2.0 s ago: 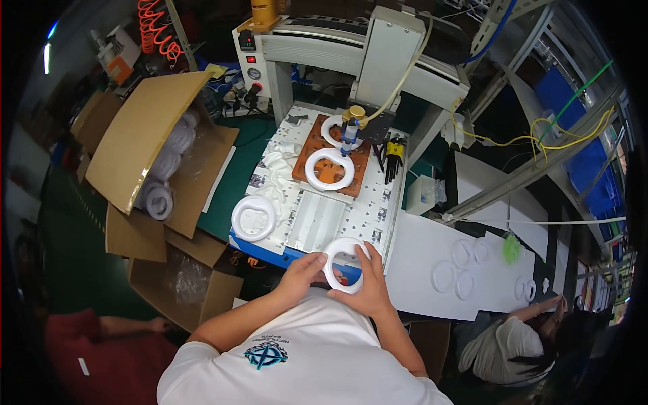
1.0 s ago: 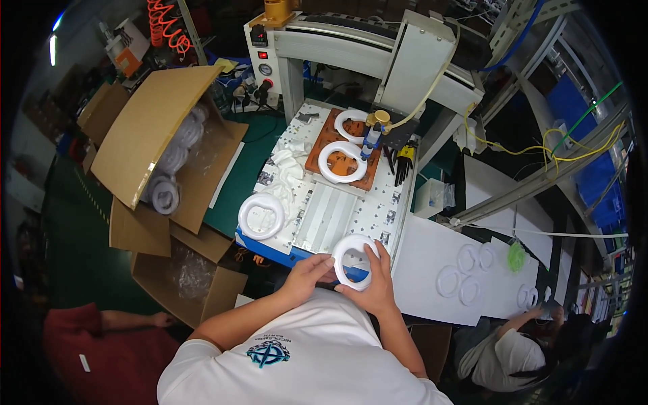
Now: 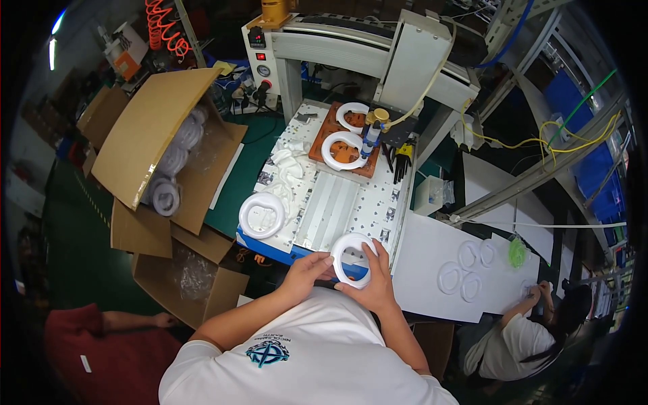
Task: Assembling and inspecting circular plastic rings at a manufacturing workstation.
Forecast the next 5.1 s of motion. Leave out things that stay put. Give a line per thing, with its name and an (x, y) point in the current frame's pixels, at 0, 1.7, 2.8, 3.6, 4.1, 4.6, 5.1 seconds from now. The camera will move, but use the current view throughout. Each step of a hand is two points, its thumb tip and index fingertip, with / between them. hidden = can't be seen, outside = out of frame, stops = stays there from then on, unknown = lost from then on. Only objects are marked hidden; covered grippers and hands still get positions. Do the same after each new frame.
white plastic ring: (354, 260) (352, 260) (349, 262) (347, 261) (346, 261) (345, 252) (350, 245)
left hand: (328, 259)/(335, 259) (328, 260)/(335, 260) (323, 262)/(330, 261) (320, 260)/(328, 261) (319, 261)/(326, 260) (299, 254)/(308, 252) (287, 220)/(289, 210)

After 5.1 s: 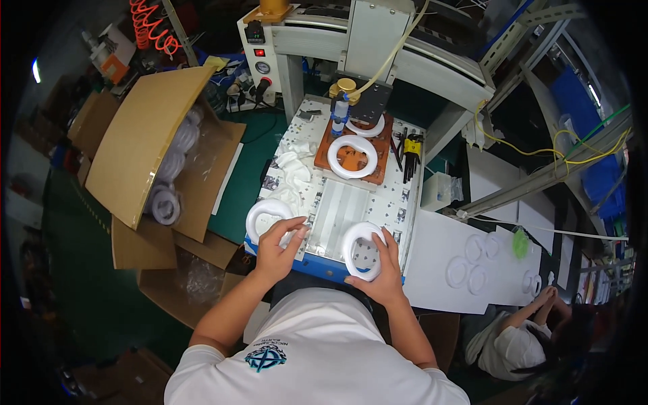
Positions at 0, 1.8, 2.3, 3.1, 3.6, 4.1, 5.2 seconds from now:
white plastic ring: (364, 251) (352, 161) (347, 171) (352, 163) stops
white plastic ring: (366, 123) (241, 236) (260, 233) (384, 240) (424, 249) (430, 245) (447, 244)
left hand: (299, 229)/(300, 218) (260, 259)/(251, 253) (277, 261)/(269, 251) (369, 282)/(380, 265) (289, 234)/(287, 220) (265, 239)/(264, 230) (259, 237)/(262, 230)
right hand: (347, 281)/(375, 234) (343, 181)/(356, 148) (341, 189)/(353, 157) (418, 247)/(400, 238) (457, 264)/(441, 252) (462, 264)/(449, 251) (451, 250)/(448, 245)

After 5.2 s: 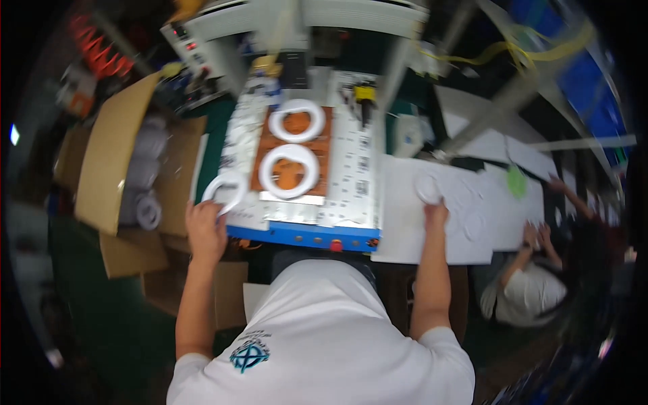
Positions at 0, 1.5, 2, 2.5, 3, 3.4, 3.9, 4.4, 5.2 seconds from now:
white plastic ring: (289, 171) (274, 187) (207, 209) (215, 214) (214, 215) (232, 208) (316, 207) (343, 221) (370, 217)
white plastic ring: (225, 192) (347, 178) (283, 191) (281, 186) (282, 164) stops
left hand: (217, 220)/(216, 212) (274, 223)/(275, 209) (227, 238)/(219, 228) (237, 243)/(229, 232) (237, 244)/(229, 233) (250, 242)/(245, 229) (286, 249)/(272, 217) (299, 219)/(318, 212) (323, 212)/(339, 205)
right hand: (434, 193)/(429, 189) (337, 208)/(361, 155) (286, 218)/(286, 168) (290, 211)/(284, 163) (299, 190)/(305, 140) (299, 203)/(298, 183) (368, 203)/(342, 195) (397, 206)/(367, 204) (418, 213)/(388, 203)

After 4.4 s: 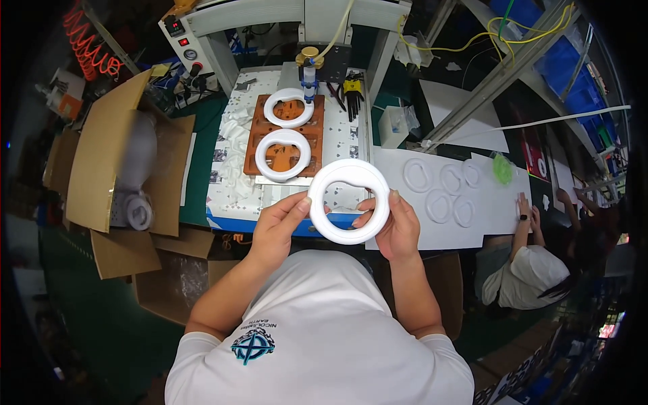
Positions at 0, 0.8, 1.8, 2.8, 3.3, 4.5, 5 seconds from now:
white plastic ring: (348, 200) (377, 196) (412, 213) (439, 213) stops
left hand: (304, 200)/(322, 195) (326, 196)/(341, 190) (338, 220)/(345, 217) (329, 228)/(336, 225) (321, 228)/(327, 225) (249, 221)/(251, 230) (159, 218)/(150, 219)
right hand: (398, 190)/(369, 188) (418, 197)/(389, 189) (428, 224)/(415, 216) (445, 227)/(438, 220) (401, 203)/(396, 200) (412, 206)/(405, 206) (407, 219)/(402, 221)

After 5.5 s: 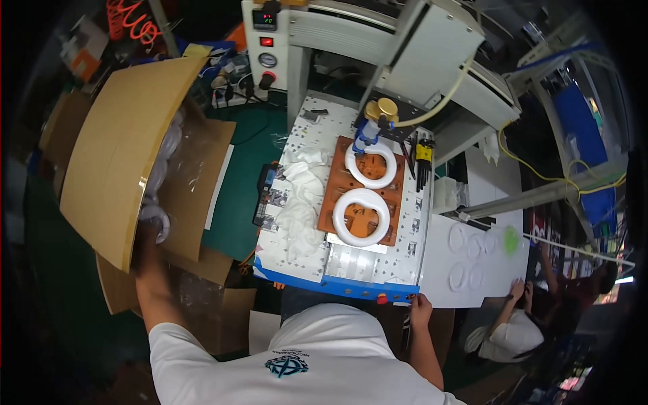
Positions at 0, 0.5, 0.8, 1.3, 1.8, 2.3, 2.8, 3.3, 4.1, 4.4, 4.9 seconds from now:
white plastic ring: hidden (152, 215) (168, 229) (256, 290) (301, 288) (324, 286) (362, 301) (368, 296) (375, 281) (362, 288) (340, 297)
white plastic ring: hidden (152, 215) (168, 229) (255, 290) (300, 285) (325, 283) (361, 299) (370, 291) (381, 279) (367, 287) (342, 297)
clear plastic bag: hidden (152, 214) (171, 228) (261, 271) (247, 295) (197, 295) stops
left hand: (156, 220)/(149, 215) (151, 213)/(142, 212) (156, 230)/(158, 230) (217, 291)/(222, 277) (213, 316)/(218, 318) (192, 313)/(197, 310) (250, 304)/(241, 302) (288, 313)/(287, 306) (307, 317)/(305, 314) (297, 306)/(295, 297) (290, 288)/(289, 283)
right hand: (415, 296)/(413, 294) (407, 303)/(405, 300) (400, 315)/(397, 314) (298, 287)/(295, 273) (314, 285)/(313, 280) (342, 284)/(340, 277) (379, 302)/(377, 293) (386, 298)/(385, 277) (393, 286)/(395, 276) (383, 293)/(384, 277) (360, 306)/(359, 296)

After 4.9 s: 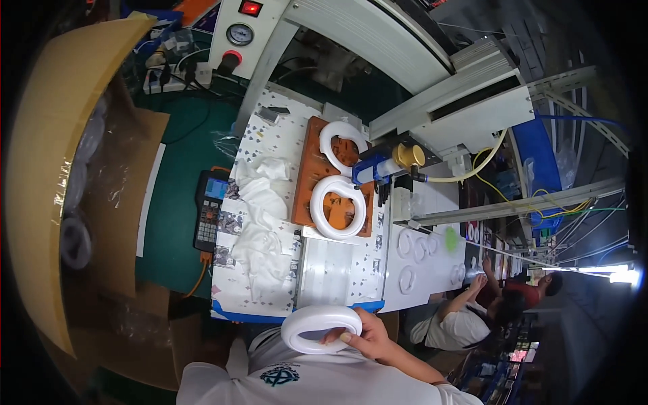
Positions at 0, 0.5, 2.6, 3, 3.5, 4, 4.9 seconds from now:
white plastic ring: (322, 330) (339, 294) (330, 323) (254, 278) (257, 285) stops
white plastic ring: (322, 328) (340, 293) (175, 319) (173, 320) (281, 315) (315, 315) (325, 325)
left hand: (233, 299)/(230, 293) (203, 307)/(201, 313) (205, 348)/(183, 317) (204, 341)/(191, 330) (281, 344)/(294, 334) (290, 323)/(294, 299) (321, 360)/(313, 323)
right hand: (344, 335)/(340, 325) (375, 300)/(354, 288) (347, 349)/(315, 288) (240, 306)/(254, 259) (318, 331)/(307, 310) (344, 312)/(342, 291) (309, 351)/(347, 296)

